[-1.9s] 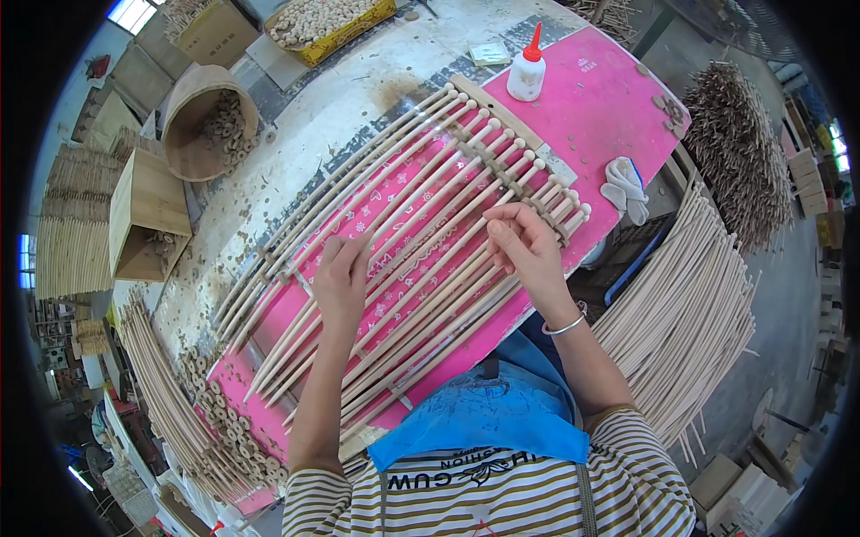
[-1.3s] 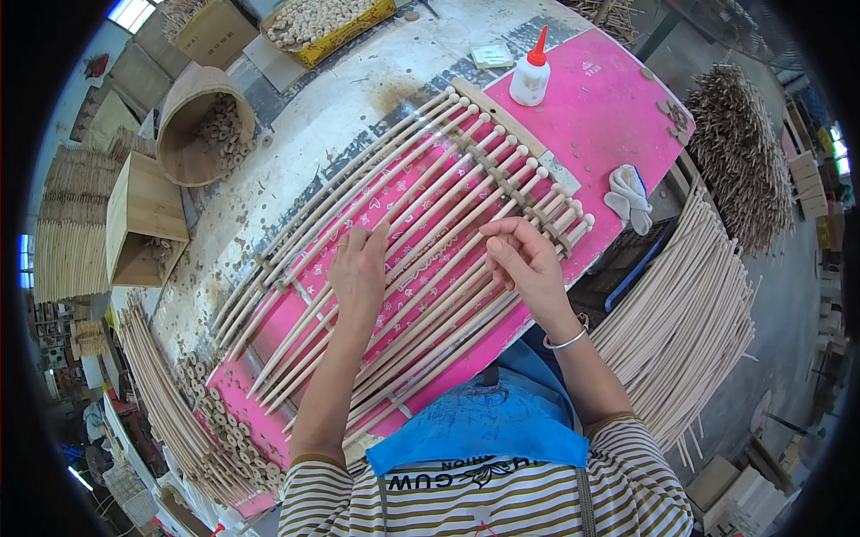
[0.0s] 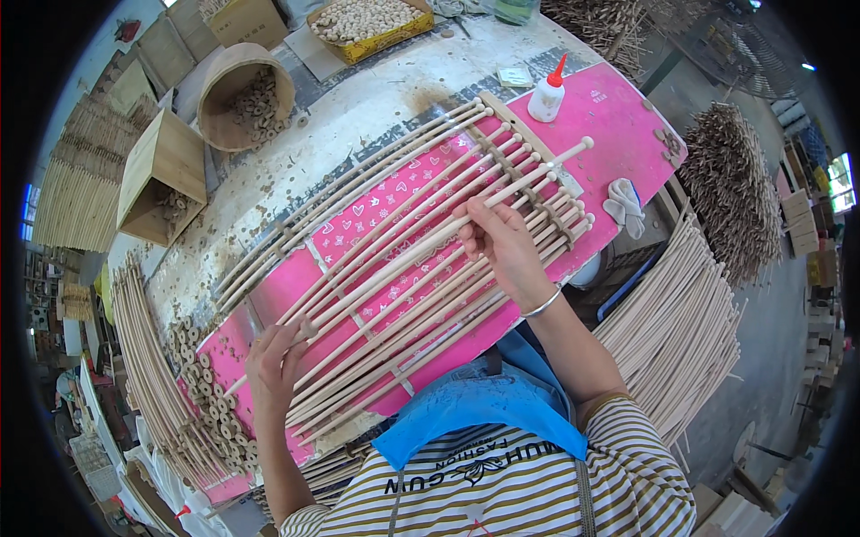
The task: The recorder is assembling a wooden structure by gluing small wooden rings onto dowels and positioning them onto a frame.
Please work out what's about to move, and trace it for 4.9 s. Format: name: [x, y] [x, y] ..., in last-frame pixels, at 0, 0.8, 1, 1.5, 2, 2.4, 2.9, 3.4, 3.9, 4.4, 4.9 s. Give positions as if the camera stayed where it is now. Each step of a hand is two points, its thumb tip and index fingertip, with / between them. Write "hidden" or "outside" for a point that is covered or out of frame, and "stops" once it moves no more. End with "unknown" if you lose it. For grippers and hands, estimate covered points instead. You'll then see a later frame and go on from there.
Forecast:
ball-tipped wooden dowel: [403, 263] [408, 292] [408, 294] [413, 290] [420, 278] [403, 238] [406, 235] hidden hidden hidden hidden
ball-tipped wooden dowel: hidden hidden hidden hidden hidden hidden hidden [358, 194] [343, 194] [376, 254] [373, 277]
left hand: [305, 345]/[299, 320] [392, 310]/[384, 265] [379, 324]/[377, 287] [385, 318]/[390, 293] [401, 295]/[409, 273] [416, 244]/[419, 227] [423, 246]/[425, 230] [359, 228]/[356, 201] [317, 231]/[324, 214] [297, 322]/[286, 287] [354, 303]/[347, 271]
right hand: [474, 201]/[455, 216] [438, 266]/[426, 250] [484, 228]/[472, 215] [500, 228]/[489, 212] [522, 220]/[522, 226] [557, 216]/[547, 214] [542, 225]/[533, 222] [536, 234]/[527, 230] [489, 235]/[477, 231] [461, 189]/[442, 201] [389, 252]/[374, 263]

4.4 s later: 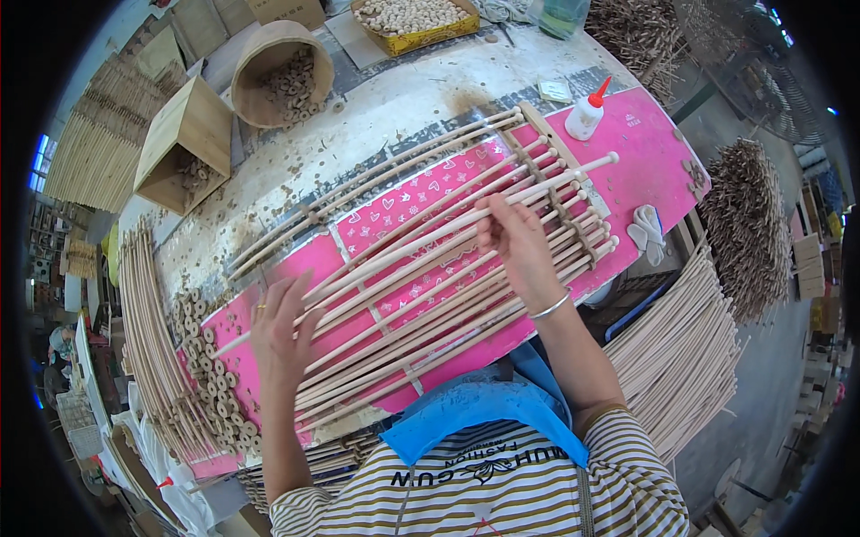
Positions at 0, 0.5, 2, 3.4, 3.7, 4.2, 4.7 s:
ball-tipped wooden dowel: [403, 251] [398, 274] [413, 279] [394, 209] [388, 216] [367, 231] [367, 231]
ball-tipped wooden dowel: hidden hidden [375, 186] [375, 186] [375, 186] [379, 183] [387, 246]
left hand: [314, 310]/[307, 274] [375, 298]/[372, 265] [367, 317]/[374, 295] [408, 206]/[418, 190] [410, 208]/[421, 190] [372, 195]/[384, 173] [383, 255]/[404, 219]
right hand: [495, 197]/[474, 206] [417, 251]/[400, 260] [502, 223]/[494, 207] [516, 216]/[513, 203] [514, 217]/[509, 206] [508, 228]/[501, 218] [472, 190]/[451, 201]

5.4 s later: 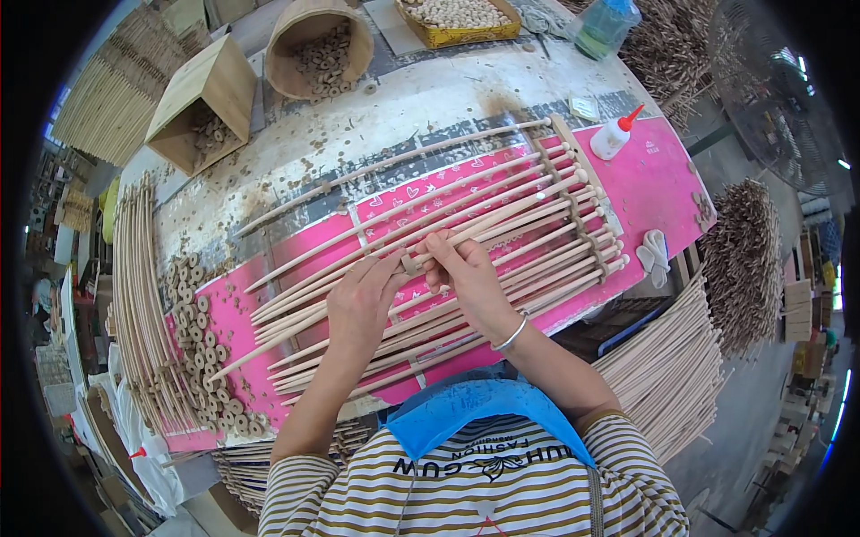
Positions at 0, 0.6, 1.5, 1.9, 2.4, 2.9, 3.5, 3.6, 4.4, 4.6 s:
ball-tipped wooden dowel: [396, 273] [403, 275] [401, 276] [396, 287] [383, 222] [396, 187] [393, 194] [384, 197] stops
ball-tipped wooden dowel: [383, 164] [383, 164] [383, 164] [383, 164] [383, 164] [383, 164] [383, 164] [390, 160] [384, 259] [395, 273]
left hand: [401, 278]/[399, 244] [376, 300]/[380, 270] [365, 304]/[371, 281] [364, 315]/[369, 290] [393, 231]/[399, 212] [429, 178]/[432, 168] [423, 181]/[427, 162] [394, 176]/[401, 152] [333, 297]/[350, 273] [330, 337]/[328, 306]
right hand: [433, 238]/[416, 248] [499, 217]/[488, 212] [515, 221]/[502, 212] [516, 229]/[503, 217] [544, 224]/[534, 216] [552, 240]/[539, 229] [538, 255]/[526, 245] [539, 258]/[527, 249] [467, 217]/[444, 214] [473, 222]/[455, 228]

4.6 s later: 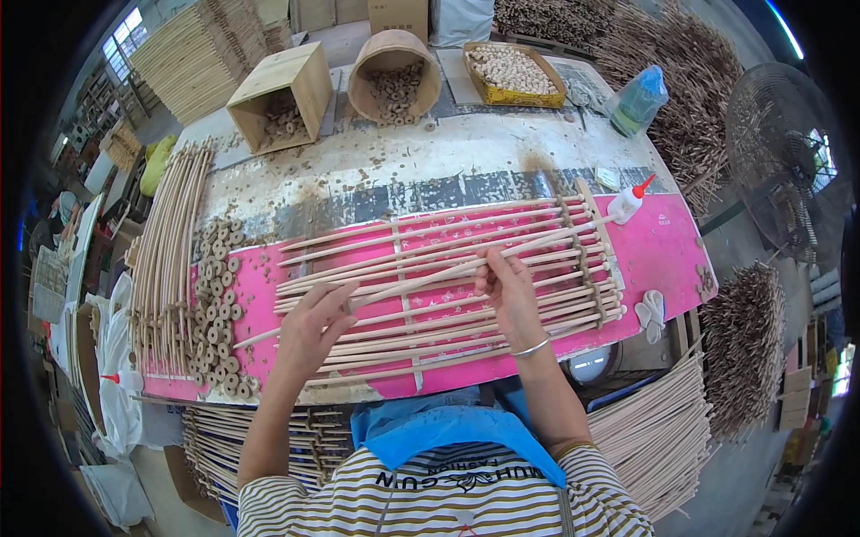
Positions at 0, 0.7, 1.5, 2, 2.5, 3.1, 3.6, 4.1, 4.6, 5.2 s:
ball-tipped wooden dowel: [417, 283] [413, 303] [428, 324] [432, 318] [429, 307] [434, 266] [437, 206] [444, 213] [421, 212] [400, 208]
left hand: [348, 318]/[354, 290] [400, 324]/[404, 279] [370, 358]/[383, 333] [370, 349]/[382, 327] [378, 324]/[390, 306] [389, 276]/[401, 262] [442, 206]/[452, 195] [448, 209]/[456, 201] [462, 216]/[465, 197] [430, 298]/[414, 257]
right hand: [493, 250]/[477, 252] [427, 292]/[413, 296] [510, 293]/[505, 279] [527, 294]/[515, 275] [531, 276]/[521, 268] [542, 242]/[531, 248] [527, 254]/[518, 250] [523, 255]/[512, 250] [515, 267]/[506, 265] [446, 209]/[439, 209]

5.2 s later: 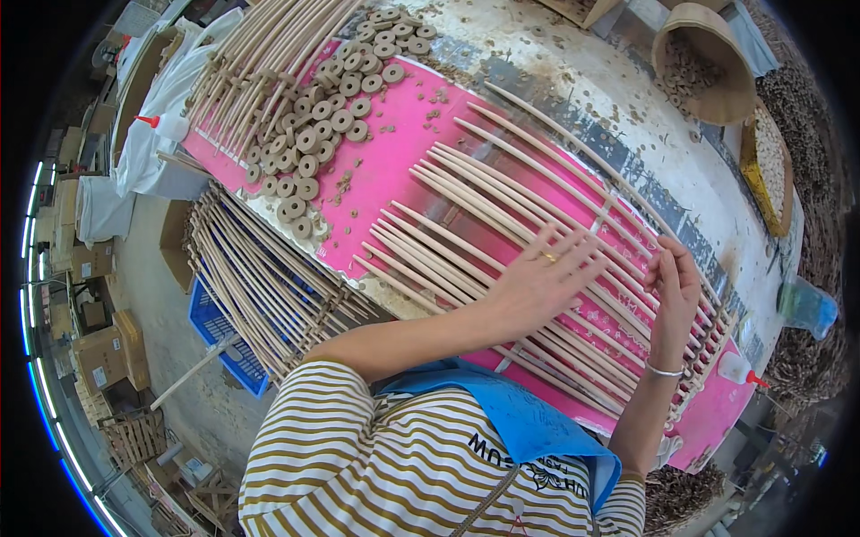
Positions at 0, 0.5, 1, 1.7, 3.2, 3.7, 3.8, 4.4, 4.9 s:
round wooden bucket: [704, 66] [704, 66] [690, 67] [672, 64] [683, 71] stops
handful of small wooden rings: hidden [687, 77] [687, 77] [657, 88] [637, 125] [635, 114] stops
left hand: [580, 303]/[608, 261] [572, 218]/[601, 173] [677, 106]/[688, 74] [666, 98]/[669, 79] [634, 132]/[647, 109] [611, 117]/[618, 73] [602, 123]/[599, 73] [523, 109]/[538, 80] [580, 295]/[613, 246]
right hand: [668, 252]/[660, 240] [695, 147]/[705, 144] [710, 116]/[711, 122] [694, 118]/[696, 117] [679, 181]/[678, 169] [633, 185]/[626, 175] [635, 175]/[628, 162] [714, 386]/[718, 381] [722, 356]/[732, 363]

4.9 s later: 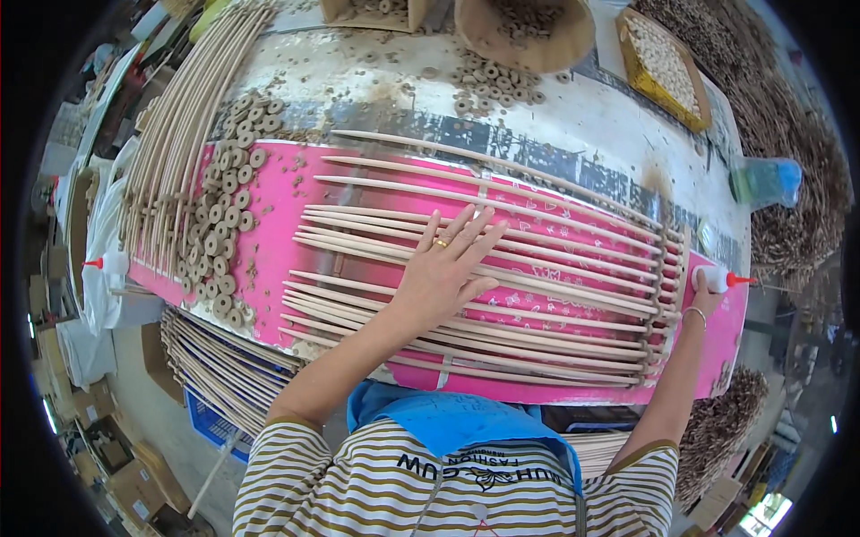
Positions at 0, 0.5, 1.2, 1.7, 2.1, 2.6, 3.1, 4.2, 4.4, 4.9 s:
white glue bottle with red nozzle: [714, 279] [590, 147] [472, 134] [468, 132] [467, 133] [468, 134] [470, 140] [456, 163] [456, 173] [441, 181]
left hand: [495, 283]/[505, 222] [507, 189]/[498, 141] [504, 187]/[489, 153] [504, 190]/[490, 152] [504, 189]/[490, 153] [503, 190]/[490, 156] [501, 192]/[492, 162] [506, 184]/[502, 144] [506, 182]/[506, 145] unknown
right hand: [701, 272]/[715, 274] [575, 173]/[591, 136] [465, 146]/[463, 109] [459, 142]/[458, 108] [458, 141]/[457, 109] [458, 142]/[457, 112] [458, 149]/[457, 119] [449, 173]/[440, 139] [448, 183]/[438, 149] [431, 191]/[421, 156]

